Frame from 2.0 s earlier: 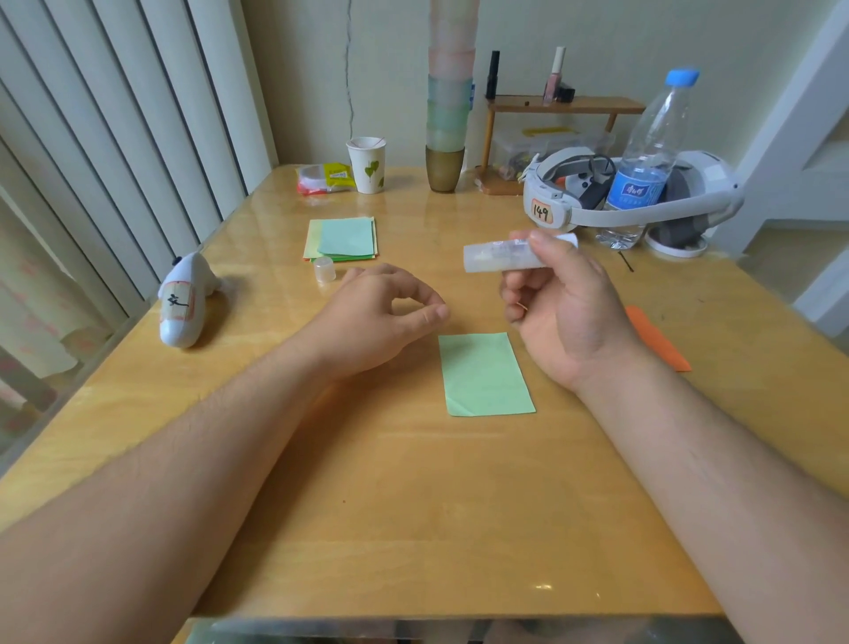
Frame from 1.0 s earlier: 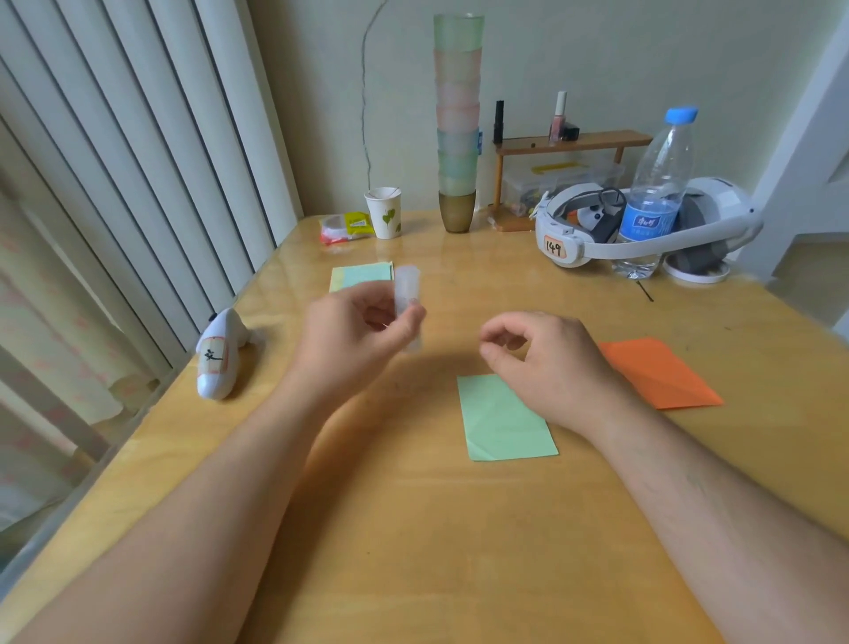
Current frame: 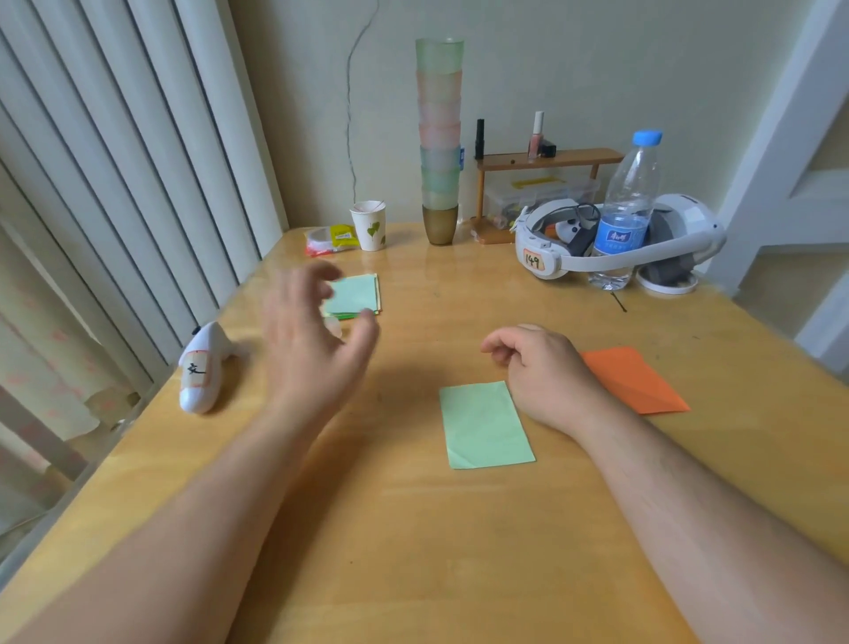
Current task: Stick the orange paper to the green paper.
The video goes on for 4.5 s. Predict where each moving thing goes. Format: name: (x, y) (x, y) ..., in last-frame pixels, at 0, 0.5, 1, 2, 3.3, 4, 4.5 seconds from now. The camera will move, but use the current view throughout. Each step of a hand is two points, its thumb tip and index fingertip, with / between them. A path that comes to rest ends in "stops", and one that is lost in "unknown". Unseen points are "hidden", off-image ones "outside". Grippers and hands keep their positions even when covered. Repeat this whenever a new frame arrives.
orange paper square: (633, 380) (618, 388) (566, 326) (467, 354) (484, 406) (482, 412) (483, 413)
left hand: (360, 314)/(342, 278) (450, 373)/(462, 340) (460, 349)/(463, 353) (462, 387)/(461, 348) (470, 440)/(472, 387) (470, 450)/(458, 398) (471, 452)/(461, 397)
right hand: (527, 358)/(481, 353) (574, 365)/(579, 331) (546, 289)/(565, 278) (492, 388)/(488, 365) (494, 437)/(513, 427) (496, 444)/(533, 432) (497, 447)/(537, 433)

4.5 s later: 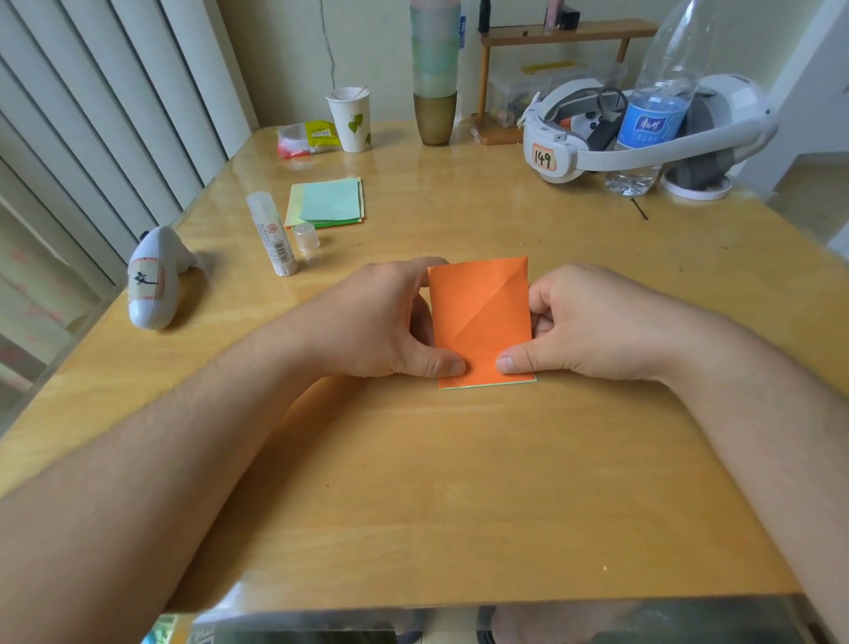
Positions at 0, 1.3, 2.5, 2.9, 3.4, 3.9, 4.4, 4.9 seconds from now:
left hand: (465, 370)/(455, 310) (465, 387)/(447, 322) (470, 377)/(446, 325) (480, 374)/(456, 326) (461, 365)/(462, 328) (477, 360)/(482, 324) (463, 383)/(462, 328) (475, 363)/(463, 323)
right hand: (495, 366)/(542, 350) (496, 373)/(536, 353) (483, 383)/(497, 339) (467, 376)/(505, 313) (484, 367)/(482, 323) (463, 363)/(477, 325) (501, 383)/(501, 333) (479, 355)/(497, 322)

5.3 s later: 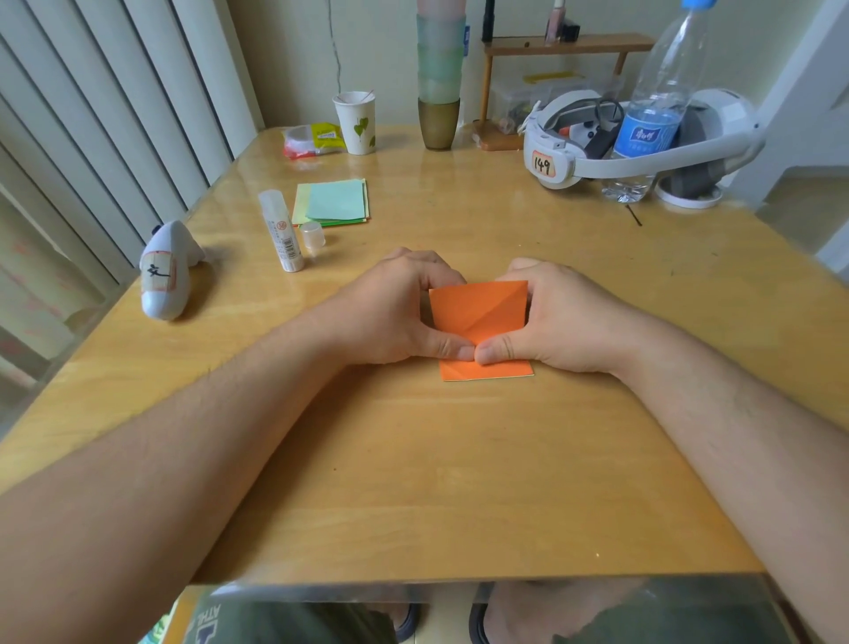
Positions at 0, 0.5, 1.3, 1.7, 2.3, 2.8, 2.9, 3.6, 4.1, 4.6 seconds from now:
left hand: (481, 359)/(481, 319) (458, 352)/(457, 313) (473, 346)/(473, 308) (467, 346)/(462, 304) (474, 340)/(470, 304) (473, 337)/(470, 305) (472, 337)/(469, 305) (461, 336)/(458, 306) (472, 330)/(471, 304) (460, 323)/(455, 301)
right hand: (467, 359)/(489, 325) (486, 351)/(491, 316) (466, 350)/(502, 328) (477, 346)/(505, 321) (471, 345)/(496, 321) (463, 342)/(492, 315) (466, 341)/(494, 317) (484, 332)/(500, 310) (465, 336)/(490, 310) (482, 323)/(499, 306)

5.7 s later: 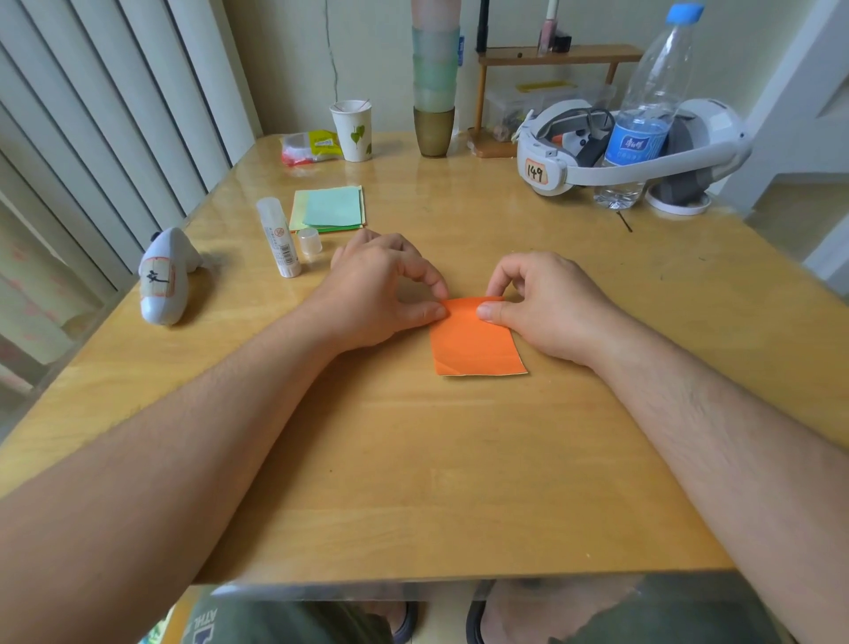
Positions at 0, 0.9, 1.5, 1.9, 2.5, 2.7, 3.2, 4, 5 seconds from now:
left hand: (448, 313)/(448, 294) (453, 310)/(455, 298) (465, 305)/(465, 294) (460, 293)/(456, 287) (460, 280)/(448, 276) (467, 299)/(445, 290) (468, 361)/(462, 303) (465, 382)/(457, 276) (412, 354)/(440, 275)
right hand: (476, 309)/(495, 305) (471, 306)/(481, 302) (461, 301)/(474, 301) (466, 297)/(479, 297) (488, 281)/(488, 281) (481, 291)/(490, 287) (488, 336)/(495, 301) (457, 327)/(488, 304) (437, 366)/(472, 341)

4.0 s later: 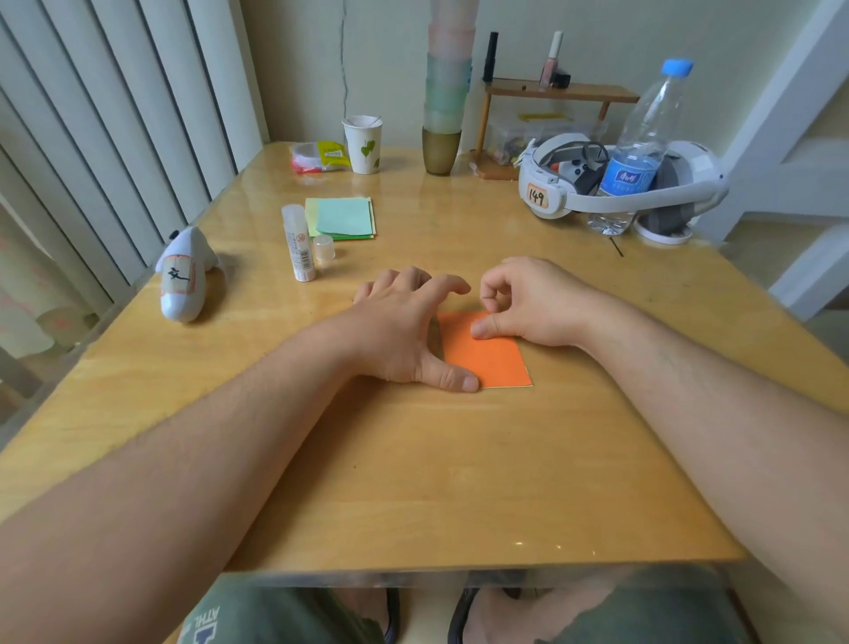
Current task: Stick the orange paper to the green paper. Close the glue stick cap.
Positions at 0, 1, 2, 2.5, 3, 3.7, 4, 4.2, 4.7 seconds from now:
orange paper square: (483, 349) (475, 350) (486, 348) (489, 347) (488, 337) (487, 340) (485, 314) (478, 283) (455, 239)
left hand: (477, 388)/(469, 289) (428, 359)/(454, 286) (455, 396)/(471, 361) (457, 392)/(465, 384) (446, 348)/(444, 348) (465, 378)/(458, 312) (473, 345)/(442, 282) (456, 311)/(420, 269) (438, 271)/(425, 290)
right hand: (466, 336)/(496, 316) (450, 372)/(483, 350) (451, 282)/(473, 291) (464, 276)/(479, 293) (467, 275)/(480, 291) (469, 286)/(489, 303) (466, 276)/(485, 256) (475, 243)/(498, 234) (473, 257)/(471, 262)

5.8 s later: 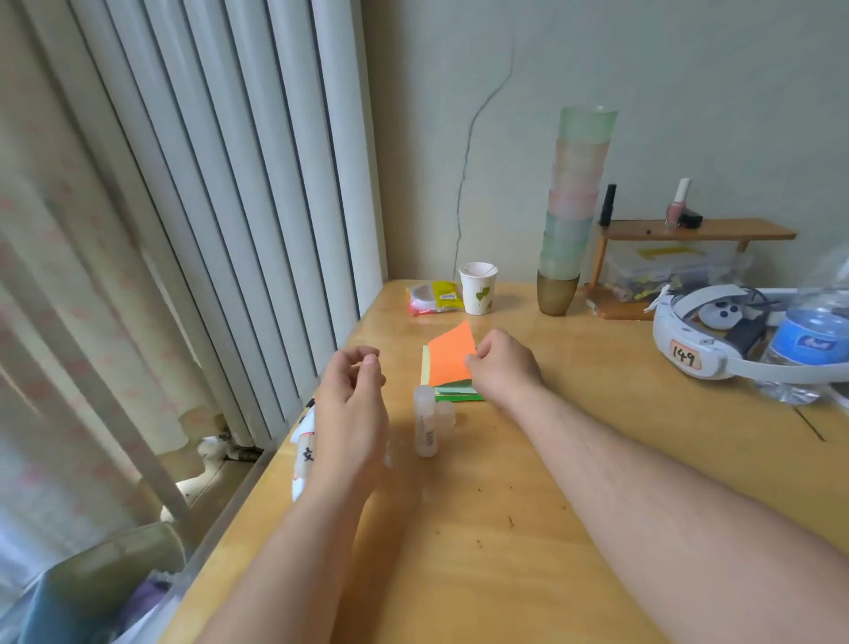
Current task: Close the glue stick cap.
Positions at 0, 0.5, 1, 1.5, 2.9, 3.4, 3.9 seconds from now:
translucent white glue stick: (426, 421) (426, 421) (464, 416) (568, 428) (569, 432) stops
orange paper square: (452, 355) (452, 371) (461, 379) stops
left hand: (365, 356)/(378, 352) (397, 415)/(401, 370) (487, 427)/(469, 424) (586, 442)/(591, 424) (568, 426)/(577, 403) (565, 425)/(580, 413) (570, 433)/(577, 413)
right hand: (473, 355)/(477, 356) (481, 353)/(488, 363) (566, 436)/(580, 447) (628, 436)/(578, 503) (618, 447)/(574, 488) (616, 441)/(584, 457) (573, 479)/(620, 470)

